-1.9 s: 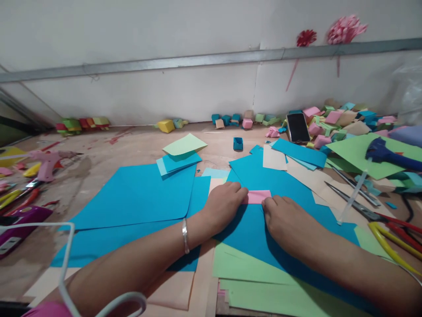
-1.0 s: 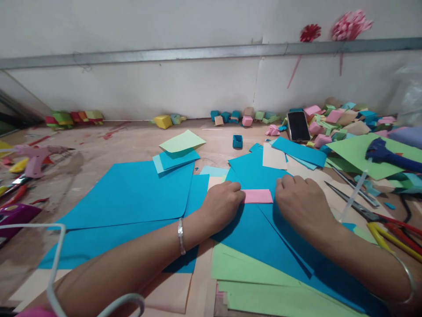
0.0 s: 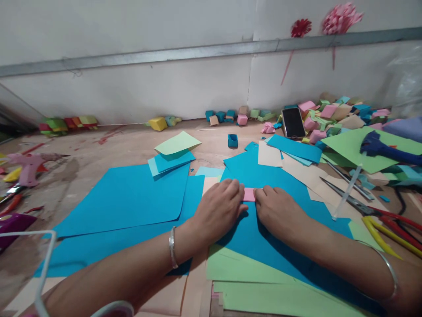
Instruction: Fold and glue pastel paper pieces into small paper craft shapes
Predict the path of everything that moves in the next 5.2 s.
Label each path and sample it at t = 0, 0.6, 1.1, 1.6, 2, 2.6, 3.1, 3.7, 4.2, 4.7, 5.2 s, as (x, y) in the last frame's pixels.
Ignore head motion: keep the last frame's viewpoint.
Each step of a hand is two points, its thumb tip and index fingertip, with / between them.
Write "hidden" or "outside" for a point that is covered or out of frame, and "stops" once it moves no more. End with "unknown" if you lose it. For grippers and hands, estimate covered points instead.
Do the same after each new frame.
pink folded paper: (249, 195) (250, 192) (243, 185) (241, 189) (241, 188) (243, 189) (247, 188) (250, 202) (246, 202) (246, 201) (249, 195)
left hand: (244, 204)/(237, 197) (241, 200)/(244, 183) (236, 184)/(238, 179) (241, 183)/(237, 191) (237, 180)/(237, 181) (243, 187)/(241, 187) (241, 190)/(239, 180) (242, 204)/(253, 200) (221, 208)/(236, 219) (240, 220)/(230, 218) (250, 220)/(246, 210)
right hand: (265, 208)/(262, 212) (269, 190)/(263, 186) (264, 183)/(260, 180) (261, 182)/(260, 177) (252, 192)/(254, 178) (253, 189)/(258, 189) (274, 176)/(276, 179) (260, 203)/(259, 203) (263, 200)/(260, 204) (263, 209)/(260, 216) (262, 210)/(261, 214)

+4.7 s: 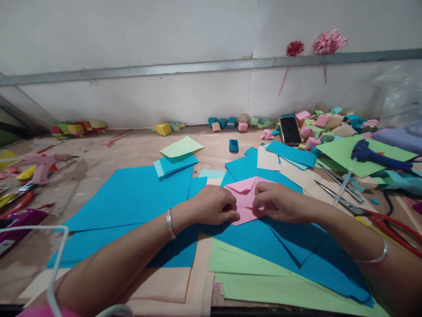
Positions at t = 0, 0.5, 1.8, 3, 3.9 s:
pink folded paper: (245, 201) (248, 195) (250, 192) (247, 192) (250, 205)
left hand: (240, 218)/(230, 216) (250, 218)/(246, 209) (240, 200)/(237, 183) (223, 206)/(227, 177) (234, 223)/(240, 201)
right hand: (261, 208)/(258, 214) (260, 209)/(259, 213) (267, 198)/(275, 201) (287, 203)/(279, 205) (266, 188)/(261, 186)

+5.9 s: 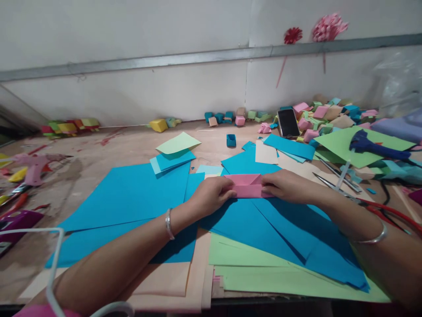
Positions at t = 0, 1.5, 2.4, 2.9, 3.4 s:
left hand: (235, 193)/(231, 194) (233, 197)/(225, 185) (212, 198)/(208, 188) (248, 218)/(246, 197) (253, 226)/(241, 209)
right hand: (263, 188)/(265, 194) (276, 192)/(275, 195) (276, 192)/(274, 195) (275, 192)/(275, 194) (259, 207)/(256, 211)

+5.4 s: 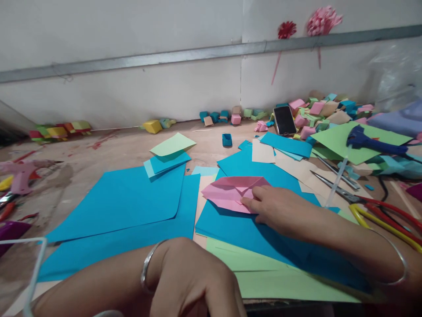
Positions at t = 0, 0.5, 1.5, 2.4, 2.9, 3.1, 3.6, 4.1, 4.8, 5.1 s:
pink folded paper: (236, 194) (242, 187) (248, 185) (239, 202) (239, 213) (241, 215) (243, 213) (243, 218) (247, 229) (248, 216)
left hand: outside (242, 201)/(239, 204) (238, 194)/(227, 187) unknown
right hand: (259, 214)/(253, 210) (253, 216)/(254, 210) (256, 176)/(258, 181) (244, 186)/(245, 188) (244, 194)/(248, 196) (243, 194)/(254, 198) (245, 191)/(254, 194) (245, 192)/(243, 195) (244, 203)/(241, 202) (248, 189)/(243, 185)

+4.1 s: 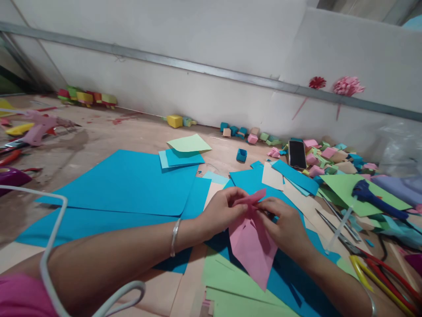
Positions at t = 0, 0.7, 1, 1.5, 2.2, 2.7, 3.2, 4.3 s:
pink folded paper: (252, 235) (253, 248) (257, 235) (258, 228) (256, 230) (254, 231) (268, 234) (257, 232)
left hand: (250, 208)/(251, 204) (244, 217)/(251, 217) (251, 212)/(249, 201) (250, 209)/(251, 202) (262, 221)/(259, 211) (250, 201)/(250, 200) (256, 220)/(253, 208) (252, 207)/(246, 206)
right hand: (257, 210)/(255, 212) (255, 220)/(251, 219) (262, 208)/(256, 203) (265, 204)/(260, 200) (259, 206)/(256, 204) (258, 212)/(255, 205) (262, 210)/(258, 210) (262, 204)/(266, 214)

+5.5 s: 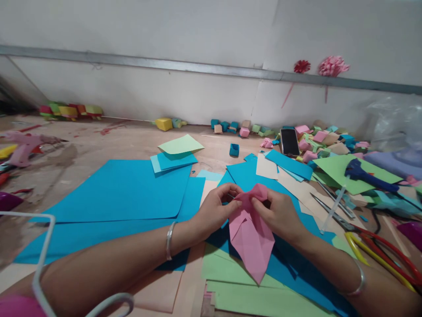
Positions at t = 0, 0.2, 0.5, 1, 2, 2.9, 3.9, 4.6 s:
pink folded paper: (251, 232) (251, 230) (247, 223) (251, 227) (255, 226) (251, 226) (261, 223) (251, 223)
right hand: (254, 198)/(258, 207) (256, 196)/(261, 206) (258, 194)/(261, 203) (254, 198)/(260, 206) (249, 204)/(248, 205) (259, 198)/(250, 201) (259, 197)/(252, 195) (255, 203)/(256, 174)

